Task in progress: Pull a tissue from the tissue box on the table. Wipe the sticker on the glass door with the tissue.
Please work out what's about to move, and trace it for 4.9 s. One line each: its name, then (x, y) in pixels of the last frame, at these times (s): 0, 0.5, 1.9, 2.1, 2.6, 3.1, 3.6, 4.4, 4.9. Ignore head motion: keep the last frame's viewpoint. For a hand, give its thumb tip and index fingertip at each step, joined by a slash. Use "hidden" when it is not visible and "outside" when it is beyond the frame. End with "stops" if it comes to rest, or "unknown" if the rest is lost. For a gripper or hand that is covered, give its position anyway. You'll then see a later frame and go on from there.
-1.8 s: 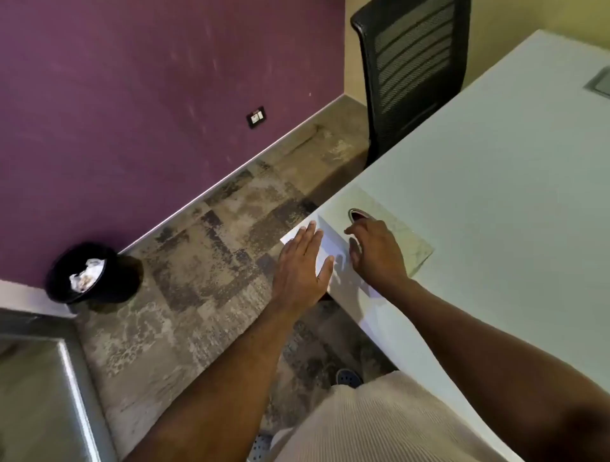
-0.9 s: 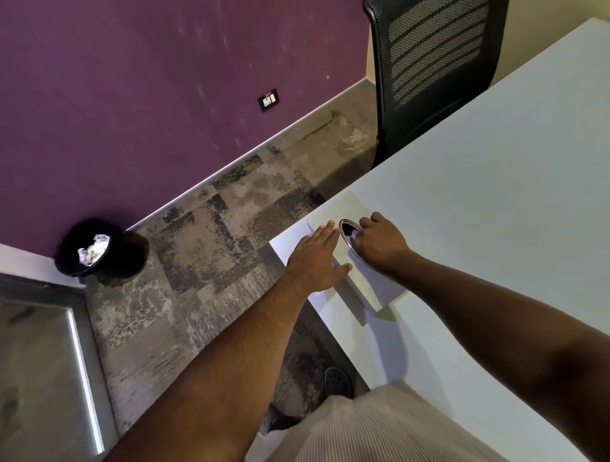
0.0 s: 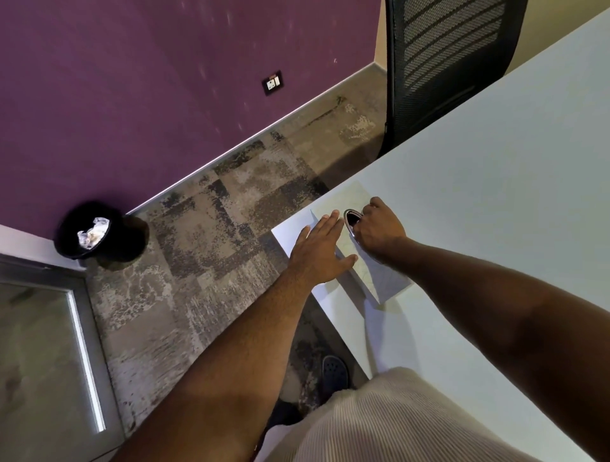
white paper tissue: hidden hidden (375, 215) (377, 217) (346, 208) (179, 289) outside outside outside
left hand: (355, 253)/(340, 216) (353, 253)/(339, 215) (354, 252)/(340, 214) (355, 252)/(340, 214) (305, 228)/(310, 214) (155, 267)/(175, 271) outside outside outside
right hand: (354, 236)/(367, 227) (358, 229)/(359, 224) (379, 191)/(378, 197) (388, 190)/(388, 200) (375, 186)/(379, 198) (181, 279)/(184, 295) outside outside outside

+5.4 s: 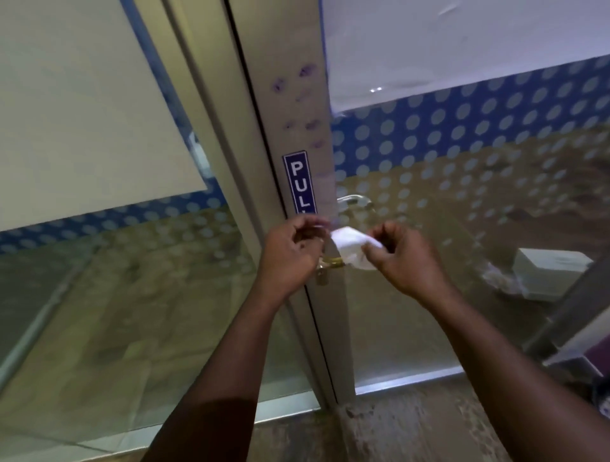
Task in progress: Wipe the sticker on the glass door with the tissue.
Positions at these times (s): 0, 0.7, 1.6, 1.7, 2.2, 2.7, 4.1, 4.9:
white paper tissue: (355, 246) (296, 72) (297, 95) (302, 40) (303, 18) (303, 33) (296, 117) (295, 119)
left hand: (316, 243)/(330, 224) (223, 33)/outside (225, 25)/outside (228, 26)/outside (237, 31)/outside (239, 36)/outside (245, 37)/outside (249, 43)/outside
right hand: (364, 246)/(365, 245) (298, 116)/(286, 82) (292, 149)/(292, 97) (286, 110)/(293, 51) (286, 104)/(293, 31) (282, 125)/(280, 56) (291, 183)/(286, 122) (287, 189)/(284, 128)

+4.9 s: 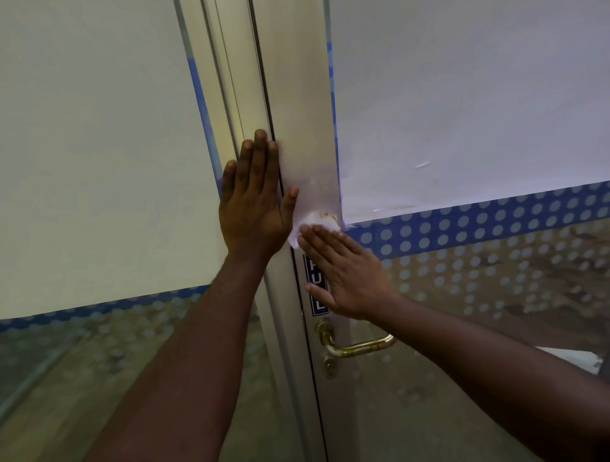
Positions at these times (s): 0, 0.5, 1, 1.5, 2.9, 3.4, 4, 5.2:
white paper tissue: (315, 228) (329, 244) (328, 236) (318, 201) (323, 187) (326, 225) (331, 275) (322, 243)
left hand: (290, 182)/(261, 140) (287, 180)/(260, 140) (280, 180)/(260, 141) (267, 185)/(246, 148) stops
right hand: (307, 282)/(307, 234) (318, 294)/(325, 248) (306, 281)/(322, 236) (299, 249)/(312, 203) (308, 236)/(315, 189) (314, 274)/(319, 227) (323, 320)/(325, 277) (346, 261)/(325, 246)

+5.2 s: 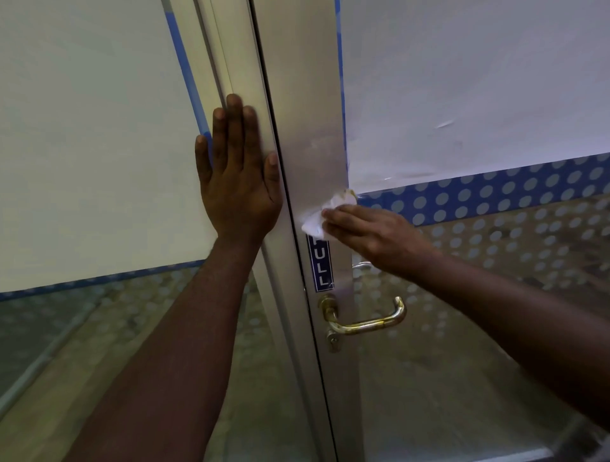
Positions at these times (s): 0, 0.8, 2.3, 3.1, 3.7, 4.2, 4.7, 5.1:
white paper tissue: (326, 216) (334, 289) (313, 250) (320, 271) (323, 244) (336, 292) (334, 291) (344, 289)
right hand: (352, 236)/(329, 220) (344, 285)/(334, 275) (327, 249)/(322, 233) (332, 274)/(322, 258) (340, 250)/(328, 236) (352, 290)/(335, 280) (348, 293)/(334, 282) (364, 303)/(349, 285)

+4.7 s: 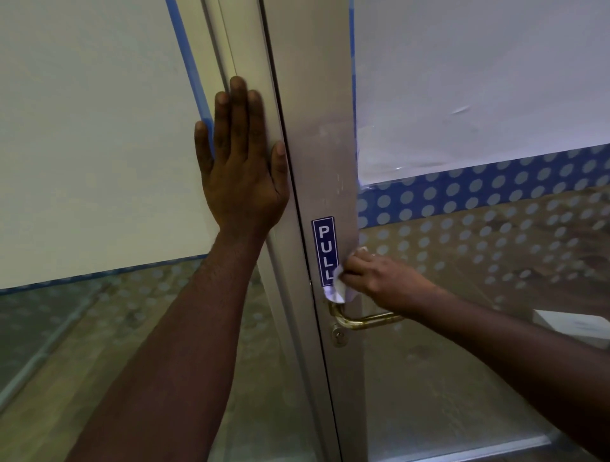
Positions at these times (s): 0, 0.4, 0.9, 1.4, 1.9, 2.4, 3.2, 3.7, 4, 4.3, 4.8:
white paper tissue: (340, 285) (351, 283) (353, 289) (349, 270) (338, 279) (334, 281) (320, 299) (342, 286) (345, 289) (330, 297) (348, 287)
right hand: (355, 287)/(340, 275) (372, 296)/(356, 279) (355, 286)/(337, 268) (359, 272)/(350, 256) (350, 290)/(342, 264) (345, 282)/(335, 260) (336, 292)/(337, 292) (326, 308)/(321, 296) (324, 316)/(321, 301) (321, 306)/(319, 296) (318, 310)/(319, 293)

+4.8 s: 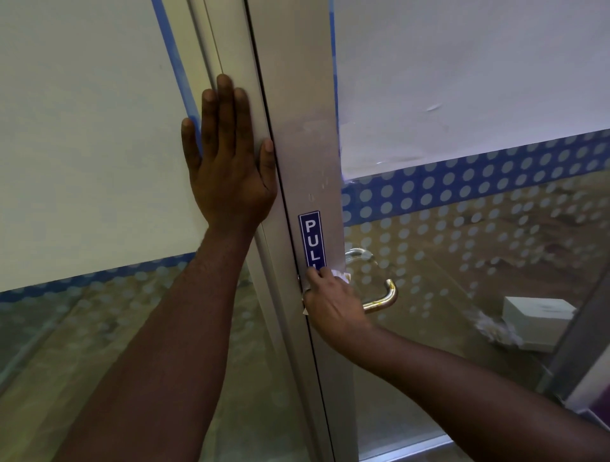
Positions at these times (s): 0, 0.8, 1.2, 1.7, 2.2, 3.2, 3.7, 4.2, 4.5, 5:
white paper tissue: (335, 279) (323, 292) (323, 293) (324, 293) (323, 301) (319, 294) (332, 330) (336, 302) (327, 313) (313, 306)
right hand: (308, 303)/(308, 287) (320, 288)/(324, 293) (321, 289)/(331, 295) (317, 288)/(334, 293) (312, 300)/(330, 299) (322, 307)/(322, 298) (340, 325)/(335, 323) (329, 307)/(331, 299) (319, 311)/(324, 304) (315, 300)/(308, 293)

